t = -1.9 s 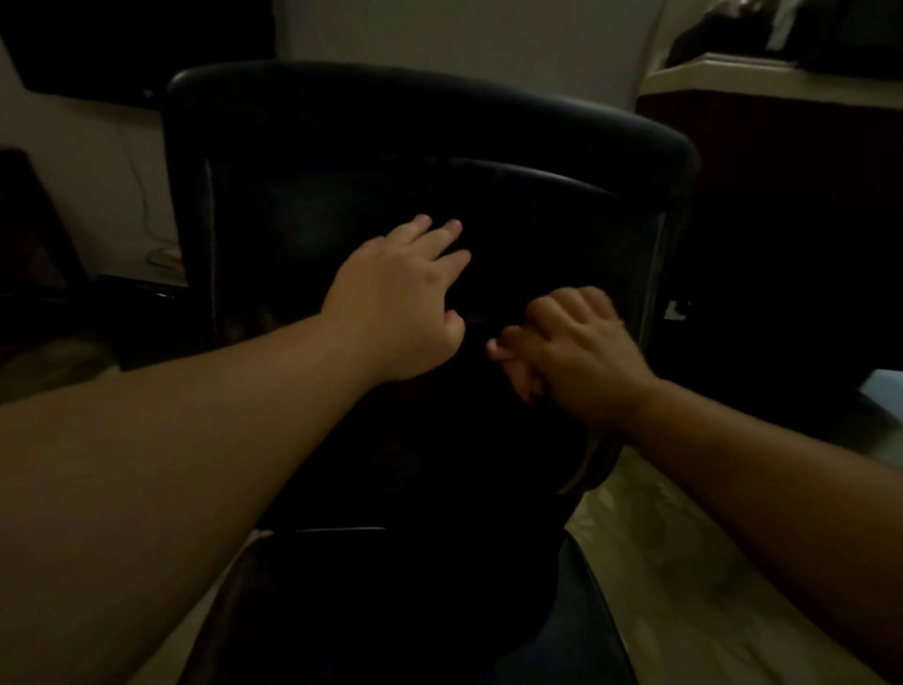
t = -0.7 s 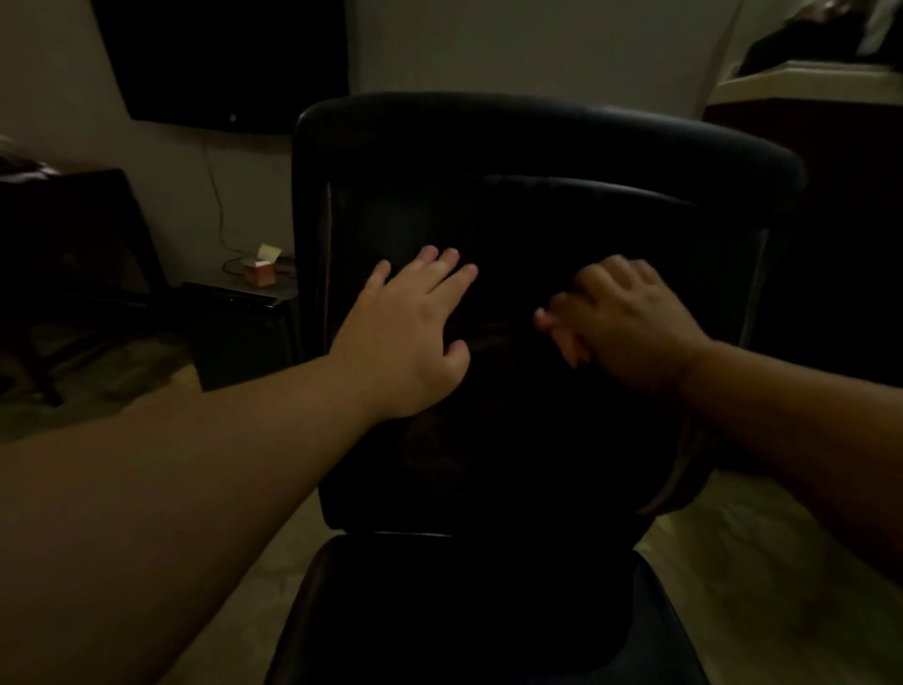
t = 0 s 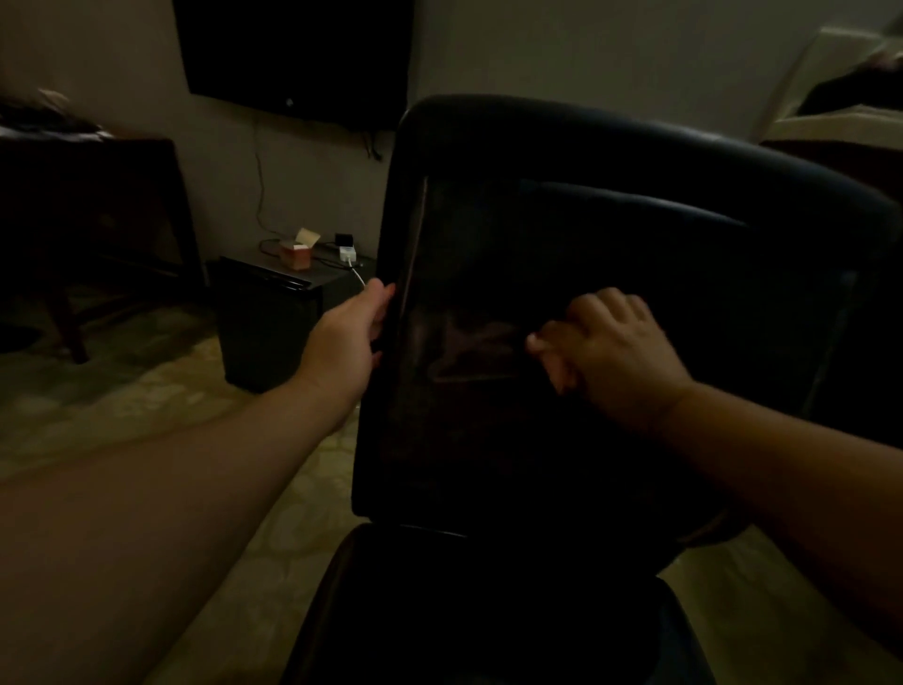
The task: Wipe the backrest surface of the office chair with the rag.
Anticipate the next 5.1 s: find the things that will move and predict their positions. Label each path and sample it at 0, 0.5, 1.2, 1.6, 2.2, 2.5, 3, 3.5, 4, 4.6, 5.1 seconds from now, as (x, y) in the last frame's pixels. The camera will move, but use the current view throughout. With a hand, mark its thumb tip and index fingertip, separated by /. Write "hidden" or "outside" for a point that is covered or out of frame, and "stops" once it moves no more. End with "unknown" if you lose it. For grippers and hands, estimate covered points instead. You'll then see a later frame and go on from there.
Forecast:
pink rag: (555, 366) (510, 310) (438, 334) (581, 373) (781, 425) (739, 454) (670, 417) (644, 458) (608, 384) (510, 436) (473, 389)
left hand: (377, 281)/(413, 293) (371, 302)/(405, 318) (366, 318)/(397, 368) (413, 363)/(408, 350) (612, 582)/(602, 553) (551, 629)/(545, 564) (527, 684)/(544, 589) (424, 652)/(443, 552) (434, 656)/(447, 560) (434, 666)/(448, 567) (438, 660)/(454, 564)
right hand: (550, 354)/(547, 332) (507, 294)/(516, 279) (431, 320)/(438, 301) (572, 362)/(567, 338) (782, 420)/(777, 402) (736, 433)/(745, 420) (671, 404)/(680, 386) (640, 437)/(632, 416) (608, 359)/(613, 344) (499, 412)/(494, 397) (463, 362)/(470, 353)

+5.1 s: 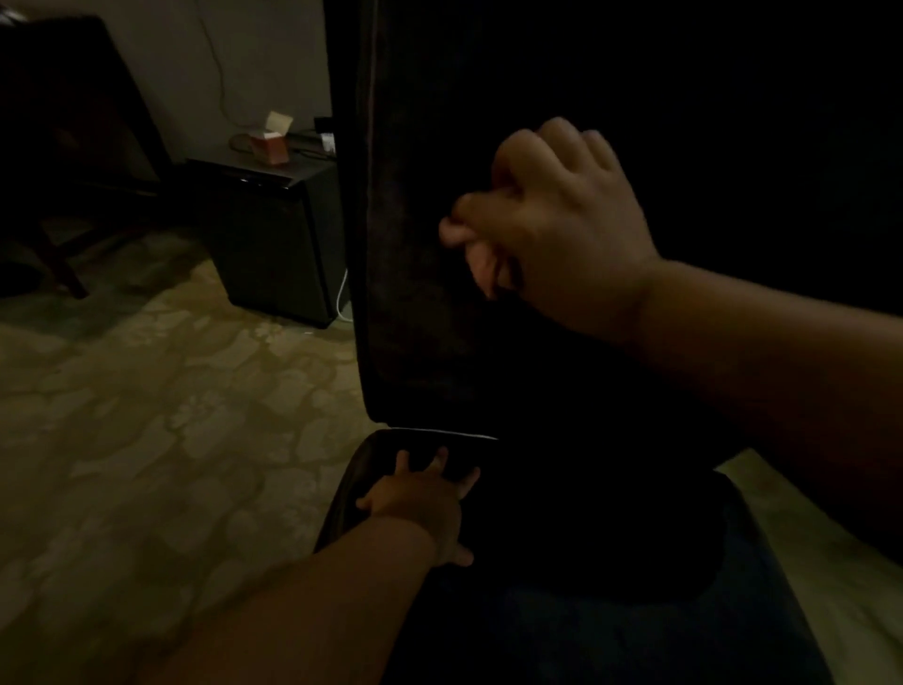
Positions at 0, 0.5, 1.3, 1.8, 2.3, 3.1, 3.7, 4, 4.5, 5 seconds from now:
pink rag: (481, 258) (373, 175) (676, 404) (695, 509) (722, 474) (633, 456) (663, 456) (657, 454) (661, 442) (601, 435)
left hand: (467, 565)/(478, 468) (467, 567)/(476, 471) (459, 561)/(472, 461) (449, 545)/(458, 456) (449, 546)/(458, 456) (460, 560)/(469, 459) (443, 561)/(435, 462) (428, 573)/(411, 472) (435, 582)/(401, 477) (427, 575)/(400, 481)
right hand: (464, 219)/(474, 208) (377, 143)/(385, 125) (668, 416)/(655, 383) (680, 478)/(677, 483) (717, 446)/(701, 449) (674, 427)/(655, 427) (695, 429)/(674, 425) (684, 422)/(668, 420) (695, 423)/(686, 416) (612, 403)/(605, 396)

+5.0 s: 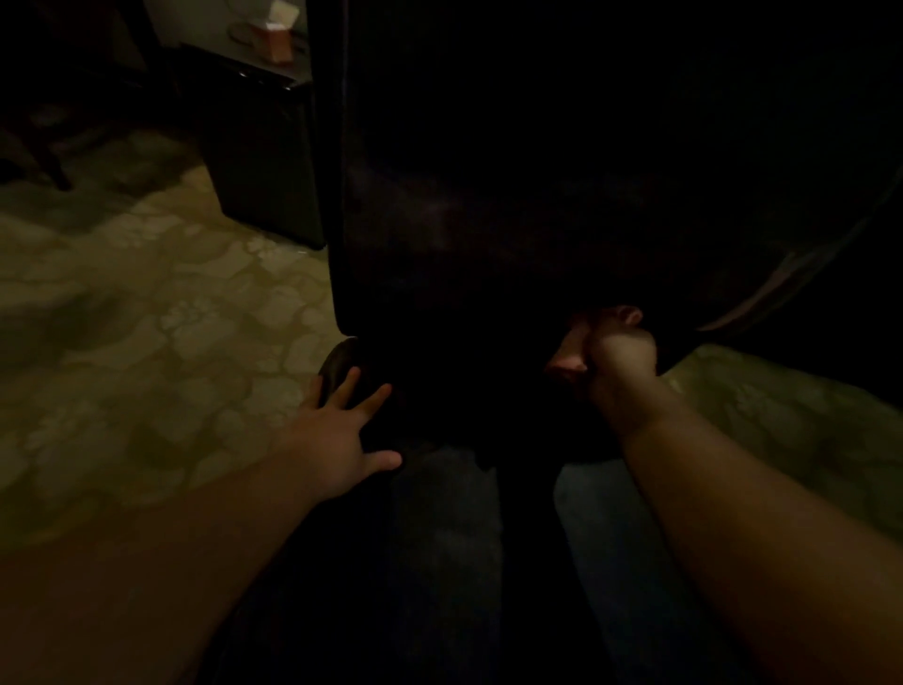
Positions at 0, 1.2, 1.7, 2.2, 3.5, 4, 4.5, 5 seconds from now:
pink rag: (576, 349) (436, 340) (460, 331) (487, 320) (667, 390) (600, 377) (447, 355) (379, 331)
left hand: (405, 454)/(387, 376) (408, 435)/(391, 381) (406, 435)/(389, 378) (408, 434)/(393, 382) (533, 490)/(540, 391) (533, 486)/(536, 386) (421, 458)/(386, 362) (402, 458)/(395, 382)
right hand: (590, 319)/(584, 315) (430, 290)/(436, 306) unknown

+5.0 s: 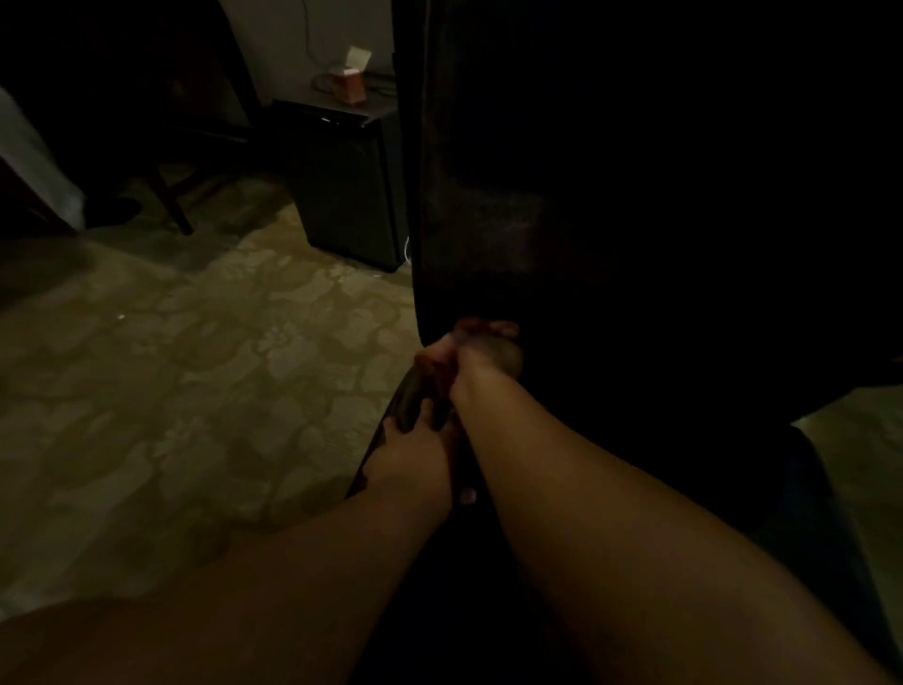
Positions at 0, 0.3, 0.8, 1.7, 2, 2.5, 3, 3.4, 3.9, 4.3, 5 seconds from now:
pink rag: (443, 356) (615, 385) (825, 427) (892, 339) (882, 397) outside (900, 362) (843, 312) (815, 279) outside (715, 384)
left hand: (467, 491)/(460, 408) (472, 496)/(454, 405) (587, 527)/(594, 419) (587, 522)/(591, 420) (588, 523)/(590, 420) (590, 524)/(591, 421) (589, 523)/(591, 419) (587, 520)/(591, 420) (588, 520)/(593, 422) (538, 483)/(548, 410) (518, 487)/(519, 392)
right hand: (434, 339)/(451, 345) (632, 371)/(629, 364) (856, 387)/(825, 394) outside outside outside outside/(891, 308) (860, 321)/(850, 273) (828, 291)/(812, 244) outside (718, 415)/(703, 370)

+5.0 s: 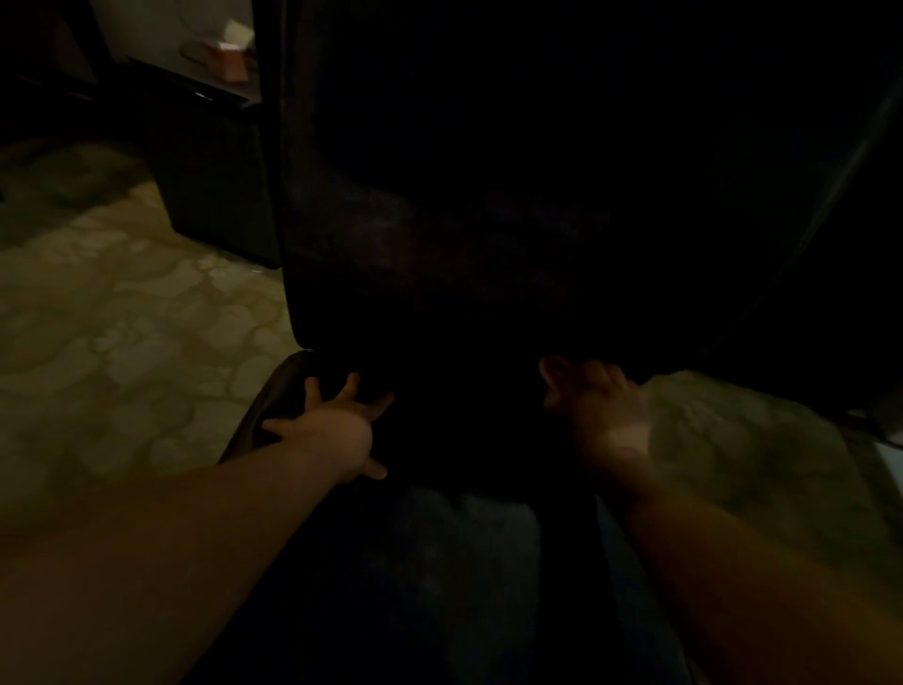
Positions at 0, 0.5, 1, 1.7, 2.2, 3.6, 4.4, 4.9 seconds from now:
pink rag: (557, 380) (520, 351) (494, 345) (532, 277) (586, 168) (525, 335) (504, 238) (433, 183)
left hand: (387, 481)/(393, 390) (389, 484)/(395, 391) (390, 483)/(395, 390) (393, 478)/(396, 390) (391, 481)/(396, 390) (394, 480)/(398, 391) (392, 479)/(397, 391) (368, 461)/(374, 390)
right hand: (559, 406)/(549, 368) (546, 344)/(522, 338) (532, 338)/(484, 333) (551, 263)/(529, 262) (618, 133)/(590, 145) (517, 322)/(546, 324) (506, 243)/(512, 229) (430, 173)/(448, 153)

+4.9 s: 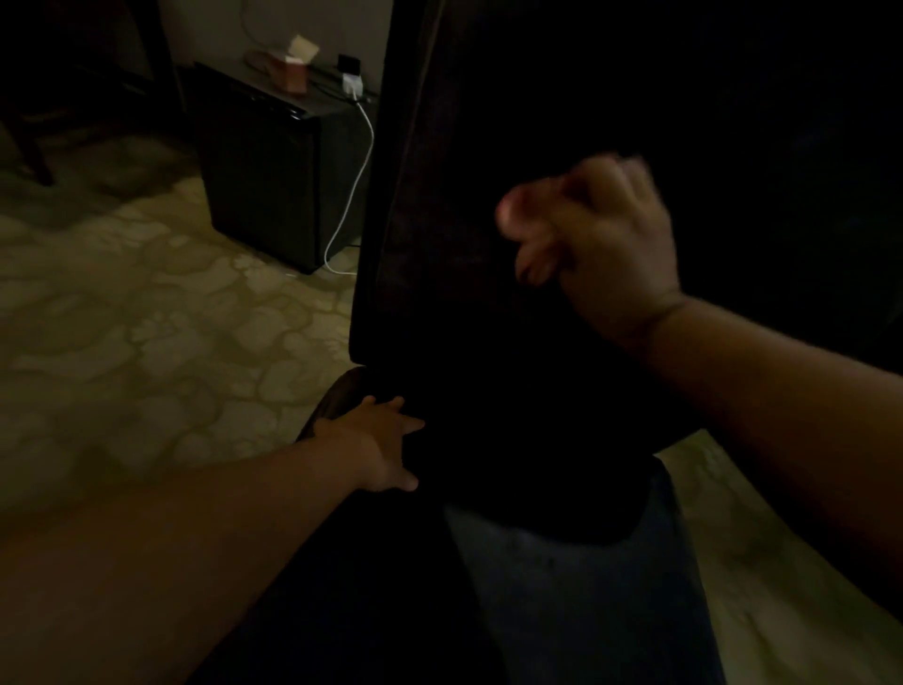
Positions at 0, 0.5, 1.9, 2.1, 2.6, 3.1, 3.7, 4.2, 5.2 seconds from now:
pink rag: (531, 229) (455, 223) (464, 337) (569, 393) (449, 368) (368, 250) (635, 316) (652, 514) (502, 587)
left hand: (417, 486)/(423, 413) (379, 481)/(382, 394) (384, 475)/(385, 394) (385, 475)/(385, 395) (385, 480)/(383, 397) (383, 480)/(379, 398) (383, 466)/(392, 404) (397, 556)/(415, 480) (420, 644)/(442, 506)
right hand: (532, 221)/(549, 203) (454, 185)/(469, 183) (484, 372)/(495, 366) (577, 400)/(576, 419) (467, 397)/(459, 381) (397, 260)/(374, 229) (624, 330)/(625, 326) (650, 524)/(658, 517) (508, 615)/(535, 532)

